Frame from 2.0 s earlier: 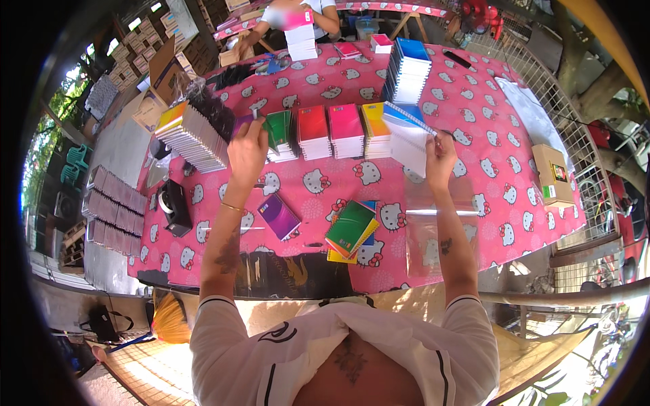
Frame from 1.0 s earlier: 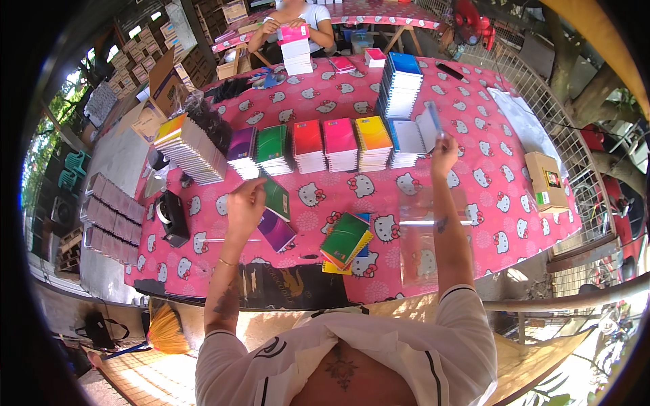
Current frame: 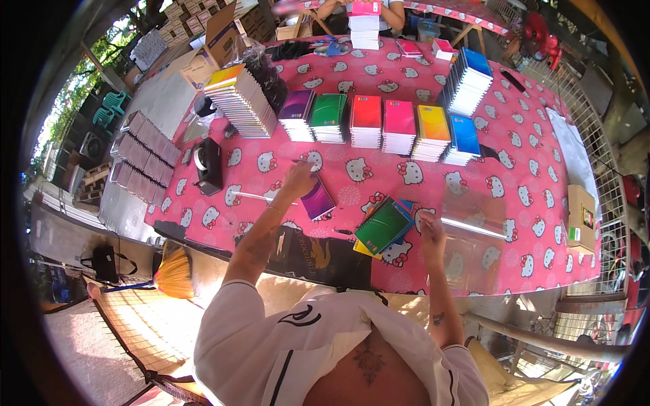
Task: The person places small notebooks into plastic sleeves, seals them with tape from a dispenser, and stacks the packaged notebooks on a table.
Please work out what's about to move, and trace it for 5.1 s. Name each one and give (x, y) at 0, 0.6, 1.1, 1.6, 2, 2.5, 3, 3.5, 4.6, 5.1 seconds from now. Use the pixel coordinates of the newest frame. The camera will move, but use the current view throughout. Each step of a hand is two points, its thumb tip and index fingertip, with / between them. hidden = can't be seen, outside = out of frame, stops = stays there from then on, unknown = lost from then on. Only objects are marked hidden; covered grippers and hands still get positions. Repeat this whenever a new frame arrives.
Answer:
stack of colorful small notebooks: (383, 227) (383, 227) (394, 230) (373, 238) (349, 230) (352, 229) (350, 239) (356, 239) (268, 190) (268, 189)
purple spiral notebook: (317, 198) (394, 213) hidden hidden hidden hidden hidden hidden hidden hidden
purple spiral notebook: (297, 105) (296, 102) (392, 225) (364, 232) hidden hidden hidden hidden hidden hidden
clear plastic sleeve: (259, 202) (259, 202) (259, 202) (259, 202) (259, 202) (259, 202) (259, 202) (259, 202) (259, 202) (272, 201)
left hand: (315, 177)/(315, 162) (292, 125)/(297, 107) (377, 234)/(383, 220) (345, 244)/(354, 216) (340, 245)/(342, 204) (352, 249)/(349, 213) (339, 254)/(337, 209) (357, 259)/(360, 212) (266, 182)/(272, 185) (264, 178)/(263, 185)
right hand: (421, 225)/(421, 214) (398, 216)/(409, 204) (415, 227)/(426, 230) (382, 229)/(378, 228) (347, 245)/(374, 210) (342, 245)/(375, 214) (344, 252)/(364, 223) (347, 249)/(368, 225) (300, 222)/(311, 185) (302, 187)/(306, 190)

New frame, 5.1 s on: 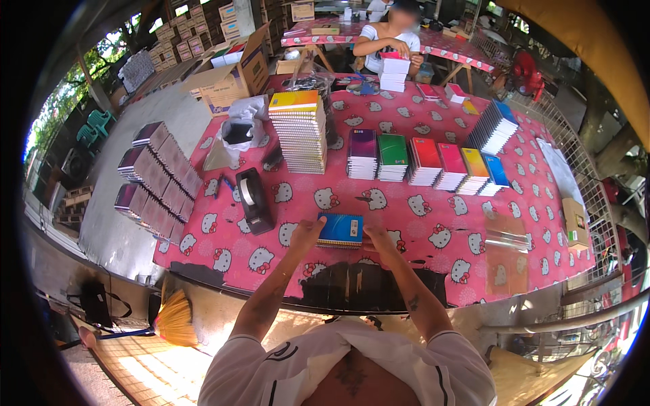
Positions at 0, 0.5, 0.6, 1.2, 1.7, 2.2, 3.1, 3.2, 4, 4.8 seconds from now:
clear plastic sleeve: (340, 242) (337, 245) (336, 246) (339, 238) (336, 235) (337, 230) (347, 225) (345, 223) (343, 227) (340, 226)
left hand: (323, 218)/(311, 226) (305, 244)/(305, 237) (311, 242)/(309, 233) (307, 232)/(307, 224) (309, 223)/(310, 220) (306, 227)/(308, 227) (369, 210)/(368, 206) (347, 195)/(349, 189) (340, 232)/(341, 228) (334, 238)/(333, 225)
right hand: (365, 227)/(362, 229) (374, 241)/(376, 239) (375, 235)/(376, 235) (377, 232)/(374, 238) (370, 228)/(367, 233) (334, 253)/(342, 239) (327, 254)/(333, 235) (326, 254)/(331, 235) (333, 253)/(333, 236) (350, 247)/(351, 228)

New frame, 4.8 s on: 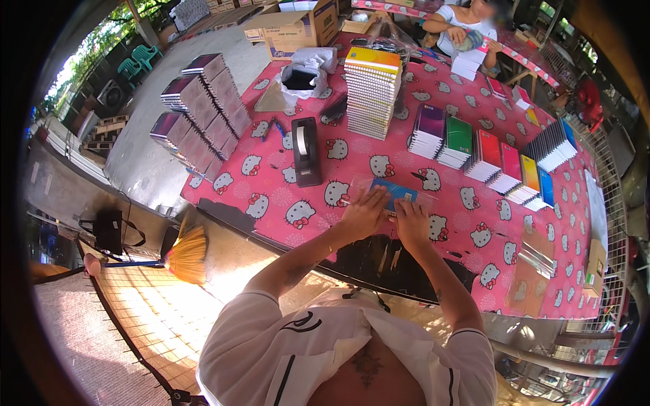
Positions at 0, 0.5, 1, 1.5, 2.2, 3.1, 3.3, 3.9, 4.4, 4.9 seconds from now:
left hand: (378, 208)/(381, 194) (297, 167)/(296, 166) (362, 189)/(357, 188) (383, 212)/(373, 202) (295, 168)/(292, 168) (372, 179)/(380, 172) (377, 178)/(384, 174) (381, 186)/(384, 170) (378, 196)/(378, 188) (373, 176)/(365, 167)
right hand: (391, 220)/(397, 202) (388, 220)/(393, 202) (388, 221)/(393, 204) (389, 202)/(392, 186) (399, 198)/(401, 178) (374, 199)/(381, 177) (405, 210)/(413, 185) (399, 180)/(400, 165) (391, 200)/(392, 185) (394, 188)/(398, 174)

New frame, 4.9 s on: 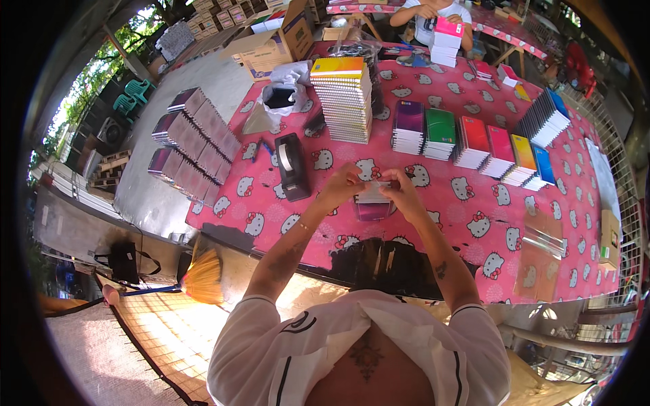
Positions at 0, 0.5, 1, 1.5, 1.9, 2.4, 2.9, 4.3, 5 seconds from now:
left hand: (356, 182)/(349, 174) (286, 183)/(285, 182) (286, 198)/(289, 198) (365, 186)/(361, 180) (365, 181)/(366, 180) (376, 208)/(364, 180) (324, 184)/(323, 178) (374, 197)/(379, 196) (372, 196)/(379, 183)
right hand: (379, 191)/(381, 177) (379, 190)/(377, 172) (380, 190)/(380, 171) (379, 191)/(385, 169) (383, 190)/(388, 175) (390, 215)/(370, 211) (393, 188)/(391, 178) (375, 239)/(383, 210) (382, 199)/(381, 185)

